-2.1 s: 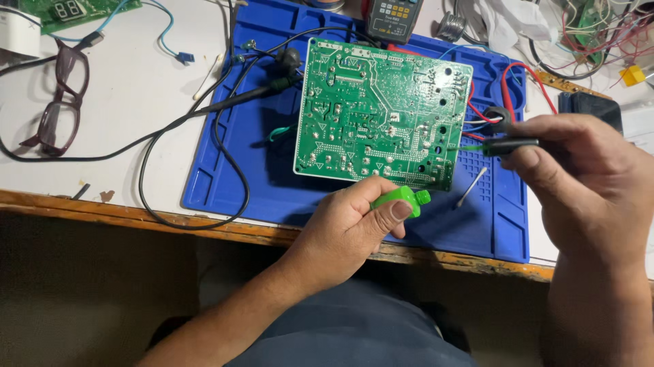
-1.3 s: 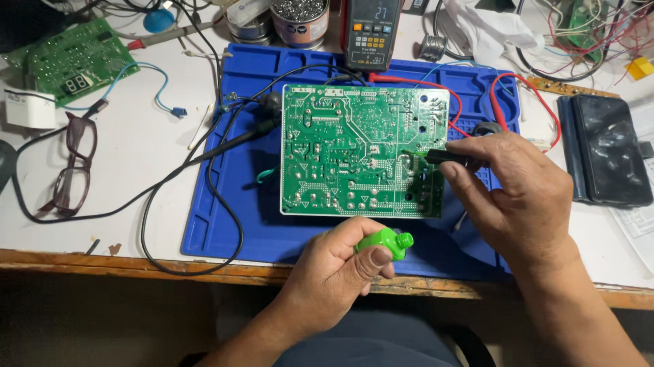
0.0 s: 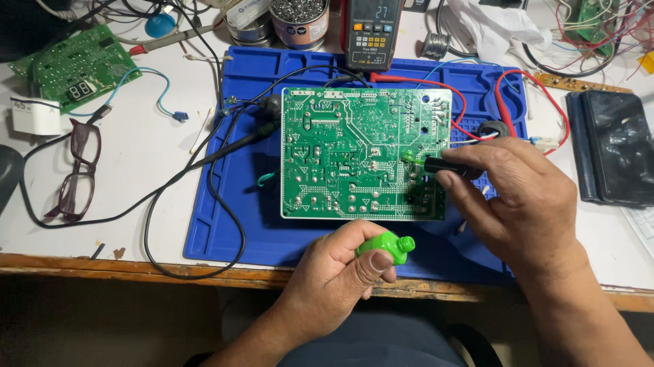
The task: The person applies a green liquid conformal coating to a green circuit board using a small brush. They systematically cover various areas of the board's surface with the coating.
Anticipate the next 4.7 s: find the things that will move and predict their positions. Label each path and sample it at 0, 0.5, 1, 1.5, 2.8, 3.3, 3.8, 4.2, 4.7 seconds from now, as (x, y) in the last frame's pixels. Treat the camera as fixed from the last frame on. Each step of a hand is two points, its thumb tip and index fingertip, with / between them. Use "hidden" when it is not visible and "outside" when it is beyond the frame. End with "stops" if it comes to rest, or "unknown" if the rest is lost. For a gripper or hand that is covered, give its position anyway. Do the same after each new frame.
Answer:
right hand: (443, 171)/(449, 155) (445, 168)/(450, 154) (455, 163)/(460, 149) (446, 170)/(453, 155) (456, 170)/(464, 156) (452, 176)/(458, 163) (454, 175)/(463, 157) (447, 163)/(460, 155) (455, 164)/(468, 158)

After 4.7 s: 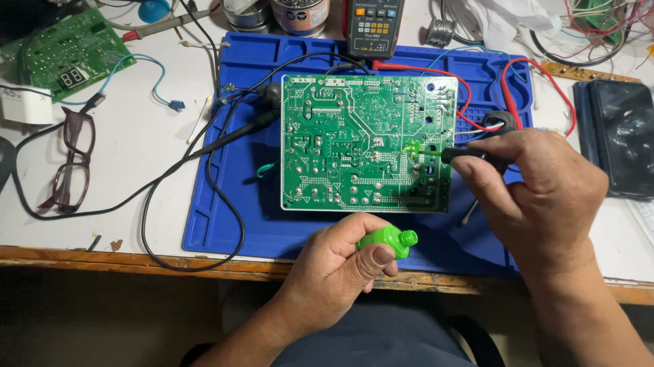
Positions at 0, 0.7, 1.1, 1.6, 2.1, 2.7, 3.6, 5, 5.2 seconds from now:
black cap with applicator brush: (462, 156) (457, 168) (459, 168) (454, 171) (477, 206) (454, 231) (481, 187) (503, 133) (501, 132)
right hand: (462, 155)/(475, 149) (452, 163)/(469, 160) (455, 164)/(477, 159) (446, 168)/(467, 161) (488, 213)/(491, 184) (460, 244)/(458, 213) (499, 183)/(483, 172) (503, 131)/(509, 123) (502, 130)/(503, 120)

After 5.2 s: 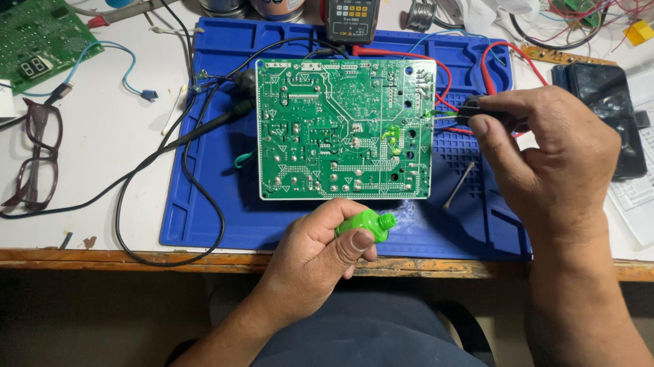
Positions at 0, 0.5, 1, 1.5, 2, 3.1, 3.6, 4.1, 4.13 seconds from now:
black cap with applicator brush: (478, 115) (471, 123) (473, 123) (460, 130) (465, 124) (472, 119) (478, 113) (476, 137) (474, 144)
right hand: (479, 112)/(480, 103) (472, 120)/(475, 110) (476, 120)/(474, 113) (458, 127)/(463, 117) (465, 123)/(470, 113) (470, 114)/(475, 106) (479, 113)/(481, 102) (482, 138)/(488, 117) (479, 148)/(486, 125)

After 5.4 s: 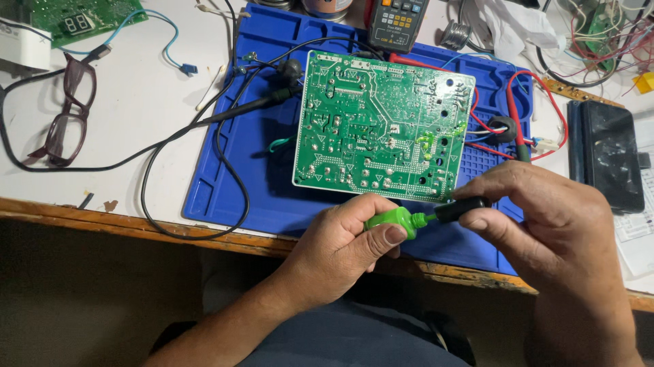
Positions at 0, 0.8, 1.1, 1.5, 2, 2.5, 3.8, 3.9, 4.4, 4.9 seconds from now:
black cap with applicator brush: (456, 210) (529, 68) (515, 98) (502, 101) (513, 99) (507, 102) (505, 110) (510, 107) (502, 113) (502, 118)
right hand: (460, 213)/(460, 204) (534, 59)/(545, 55) (516, 95)/(527, 84) (499, 101)/(512, 87) (511, 97)/(526, 88) (506, 98)/(515, 92) (502, 104)/(513, 100) (507, 101)/(524, 92) (499, 104)/(509, 102) (498, 107)/(509, 106)

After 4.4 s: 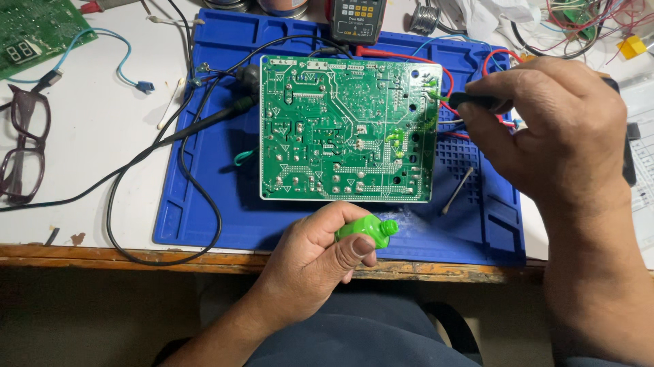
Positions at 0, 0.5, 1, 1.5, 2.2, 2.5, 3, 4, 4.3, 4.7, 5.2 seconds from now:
black cap with applicator brush: (470, 102) (470, 108) (473, 104) (473, 108) (467, 107) (469, 107) (479, 95) (481, 97) (482, 93) (478, 93) (482, 98)
right hand: (467, 92)/(476, 89) (464, 96)/(475, 94) (470, 93)/(481, 89) (474, 99)/(480, 91) (462, 96)/(474, 93) (463, 97)/(475, 93) (475, 85)/(491, 78) (480, 87)/(489, 82) (483, 84)/(488, 82) (476, 88)/(486, 79) (487, 89)/(487, 86)

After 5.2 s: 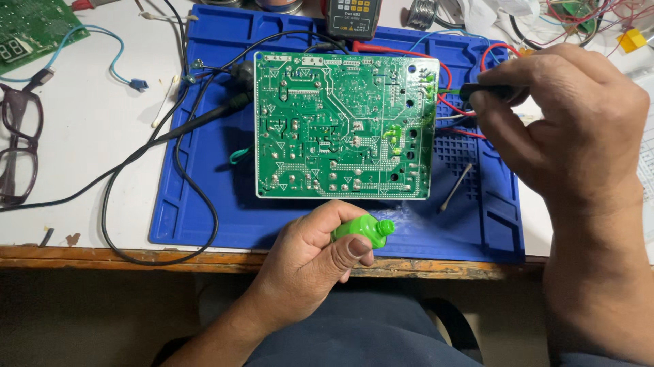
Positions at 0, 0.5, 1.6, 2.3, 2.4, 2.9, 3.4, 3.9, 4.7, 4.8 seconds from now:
small green coating bottle: (364, 230) (364, 231) (364, 230) (366, 237) (367, 242) (359, 257) (356, 265) (354, 273) (338, 267) (331, 263)
black cap with applicator brush: (480, 93) (476, 100) (484, 90) (494, 89) (493, 90) (460, 255) (460, 289) (430, 276) (391, 259) (379, 257)
left hand: (365, 237)/(372, 235) (365, 237)/(373, 235) (366, 238)/(373, 234) (369, 246)/(375, 240) (368, 253)/(374, 241) (364, 279)/(365, 245) (362, 291)/(365, 254) (360, 302)/(366, 262) (347, 292)/(350, 249) (340, 291)/(345, 244)
right hand: (485, 84)/(485, 81) (471, 92)/(482, 85) (478, 75)/(497, 78) (492, 77)/(504, 70) (494, 88)/(507, 68) (469, 266)/(477, 241) (467, 303)/(483, 271) (434, 282)/(442, 260) (393, 267)/(401, 242) (379, 267)/(386, 250)

